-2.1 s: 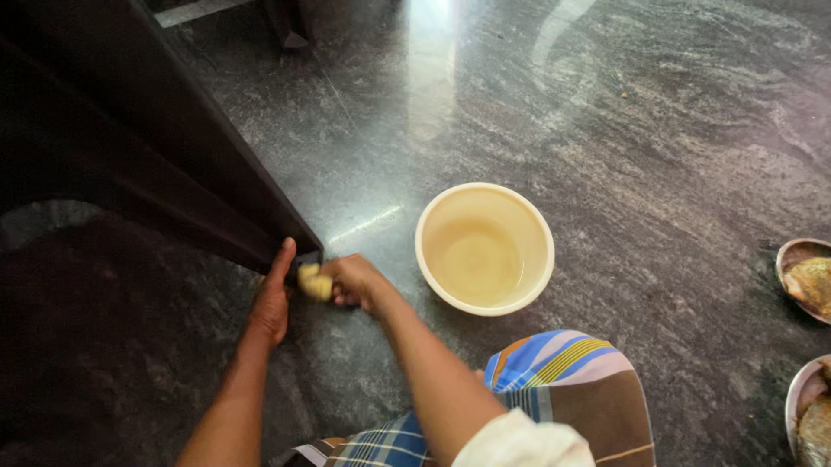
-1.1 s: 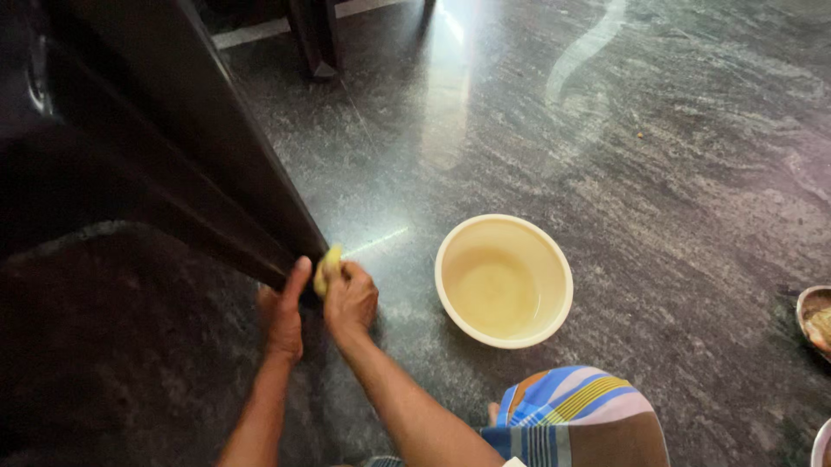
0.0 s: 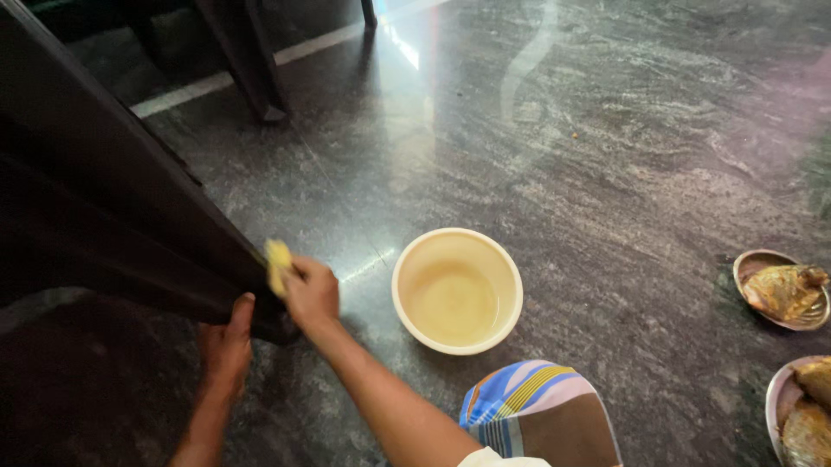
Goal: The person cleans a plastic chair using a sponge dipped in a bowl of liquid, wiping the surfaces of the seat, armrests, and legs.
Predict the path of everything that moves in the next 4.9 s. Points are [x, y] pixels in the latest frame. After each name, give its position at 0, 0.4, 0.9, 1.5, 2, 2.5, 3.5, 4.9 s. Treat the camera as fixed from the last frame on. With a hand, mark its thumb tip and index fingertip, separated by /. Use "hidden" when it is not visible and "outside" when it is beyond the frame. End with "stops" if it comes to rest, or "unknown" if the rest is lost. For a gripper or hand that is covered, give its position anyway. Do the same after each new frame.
small yellow sponge: [278, 266] [243, 229] [261, 246] [272, 267] [187, 272] [154, 242] [264, 304] [235, 278]
left hand: [249, 295]/[237, 284] [251, 297]/[243, 285] [264, 305]/[245, 286] [15, 244]/[92, 193] [29, 250]/[137, 201] [33, 246]/[128, 204] [131, 265]/[178, 239] [231, 297]/[236, 288]
right hand: [279, 262]/[282, 246] [258, 248]/[259, 231] [259, 248]/[255, 233] [262, 273]/[264, 266] [199, 262]/[191, 241] [152, 245]/[162, 232] [257, 302]/[271, 306] [227, 270]/[228, 258]

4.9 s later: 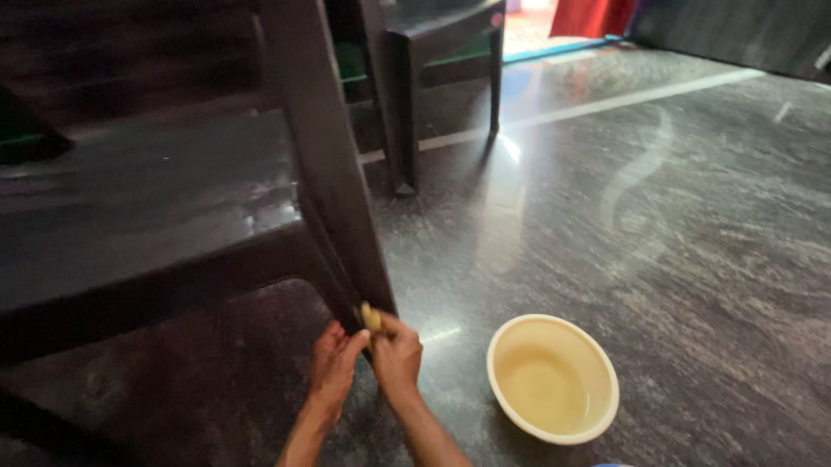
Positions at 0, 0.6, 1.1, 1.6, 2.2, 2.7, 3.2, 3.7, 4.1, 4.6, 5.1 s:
small yellow sponge: [371, 318] [262, 229] [191, 217] [28, 276] [114, 246] [134, 222] outside [25, 236] [26, 242] outside outside
left hand: [361, 333]/[363, 327] [58, 296]/[121, 263] outside/[31, 305] outside outside/[8, 323] outside/[27, 320] [11, 371]/[70, 342] outside outside outside outside
right hand: [369, 310]/[369, 301] [307, 253]/[273, 216] [209, 243]/[170, 226] [91, 294]/[63, 264] [126, 281]/[102, 251] [185, 235]/[156, 218] [22, 314]/outside [53, 258]/[24, 232] [60, 270]/[13, 242] [10, 354]/outside outside

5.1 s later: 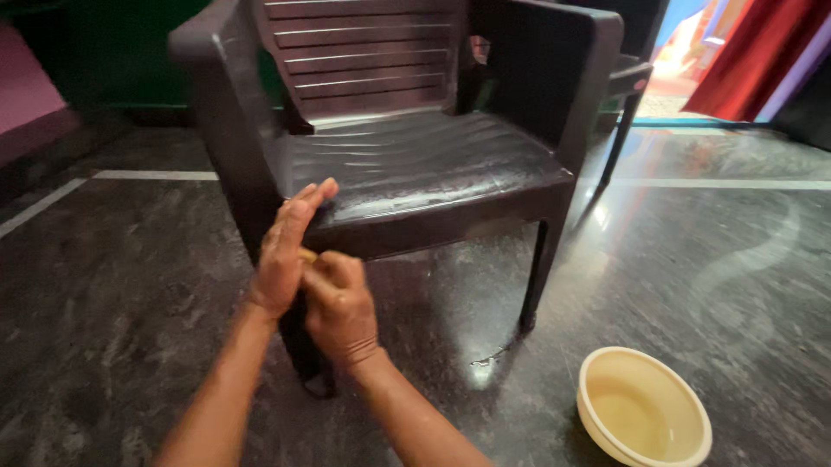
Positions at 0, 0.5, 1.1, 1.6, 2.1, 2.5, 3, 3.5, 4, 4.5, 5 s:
small yellow sponge: [309, 257] [354, 227] [272, 219] [296, 266] [298, 295] [289, 254] [276, 193] [292, 275] [303, 330] [303, 348] hidden
left hand: [303, 207]/[333, 187] [279, 207]/[315, 183] [270, 224]/[254, 199] [288, 251]/[284, 239] [296, 282]/[293, 274] [281, 245]/[275, 232] [276, 227]/[268, 216] [290, 282]/[291, 277] [296, 339]/[297, 331] [298, 353]/[300, 346] [301, 367]/[302, 362]
right hand: [328, 273]/[313, 258] [371, 241]/[354, 221] [302, 227]/[285, 211] [247, 205]/[283, 177] [250, 216]/[288, 173] [242, 216]/[281, 181] [246, 214]/[284, 185] [248, 220]/[289, 167] [268, 245]/[276, 192] [299, 328]/[329, 313] [300, 362]/[319, 362]

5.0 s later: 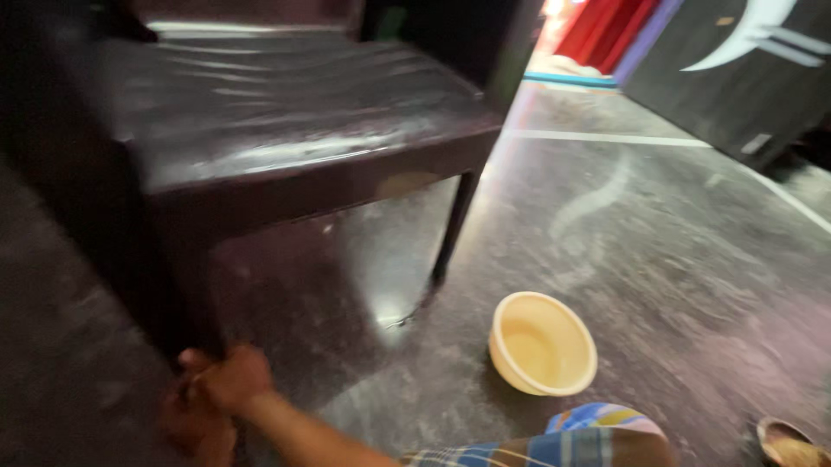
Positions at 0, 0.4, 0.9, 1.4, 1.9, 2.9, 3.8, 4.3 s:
small yellow sponge: hidden hidden hidden [219, 382] [210, 373] [163, 273] [42, 50] outside
left hand: [199, 370]/[199, 363] [198, 366]/[200, 358] [212, 373]/[214, 367] [213, 373]/[216, 369] [203, 380]/[203, 373] [166, 298]/[160, 290] [13, 92]/[2, 74] [6, 103]/outside
right hand: [198, 367]/[224, 360] [199, 355]/[225, 377] [208, 356]/[226, 376] [205, 369]/[225, 375] [224, 366]/[233, 363] [229, 366]/[237, 363] [59, 78]/[86, 76] [36, 87]/[95, 65]

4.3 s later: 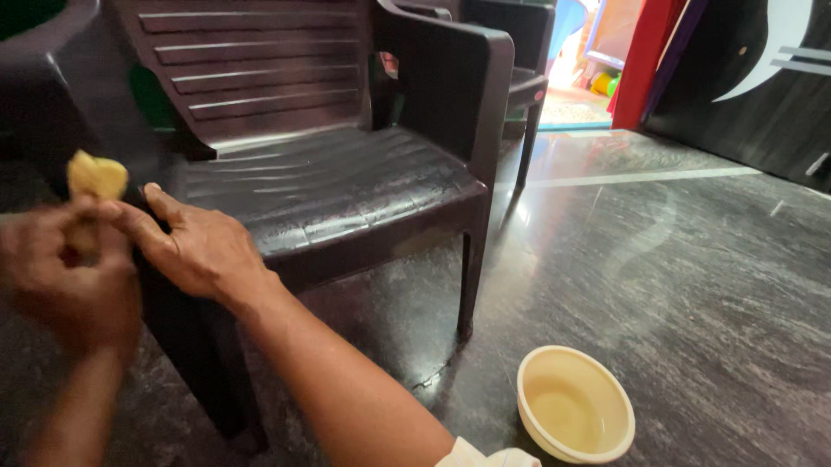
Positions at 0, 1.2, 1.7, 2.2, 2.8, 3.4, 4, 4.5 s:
small yellow sponge: [95, 184] [207, 396] [229, 441] [231, 448] [163, 372] [217, 397] [106, 233] [91, 227]
left hand: [102, 223]/[95, 233] [214, 390]/[202, 388] [231, 432]/[228, 434] [234, 432]/[233, 437] [196, 353]/[196, 370] [224, 395]/[216, 394] [123, 257]/[114, 250] [43, 196]/[82, 196]
right hand: [118, 215]/[159, 189] [180, 300]/[135, 261] [179, 298]/[146, 272] [180, 288]/[145, 271] [167, 296]/[139, 267] [177, 300]/[139, 255] [151, 305]/[133, 232] [128, 239]/[109, 212]

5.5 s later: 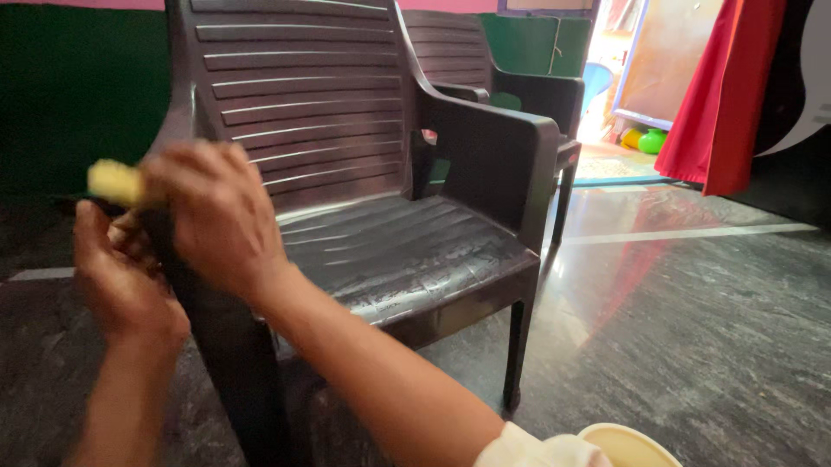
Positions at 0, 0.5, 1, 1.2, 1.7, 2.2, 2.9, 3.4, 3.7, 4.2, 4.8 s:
small yellow sponge: [119, 184] [94, 222] [107, 176] [164, 322] [191, 320] [405, 243] [379, 281] [375, 297] [509, 245] [472, 233] [424, 231]
left hand: [76, 212]/[127, 189] [41, 219]/[126, 186] [26, 239]/[134, 197] [14, 236]/[133, 193] [109, 245]/[144, 208] [318, 300]/[328, 278] [327, 289]/[320, 278] [351, 290]/[358, 266] [358, 291]/[356, 270] [362, 294]/[358, 274] [314, 274]/[312, 267]
right hand: [165, 194]/[142, 180] [156, 233]/[128, 221] [167, 192]/[129, 170] [212, 305]/[161, 300] [230, 325]/[198, 321] [400, 250]/[408, 243] [402, 274]/[394, 269] [403, 312]/[395, 296] [511, 243]/[507, 242] [483, 233]/[482, 228] [419, 240]/[431, 233]

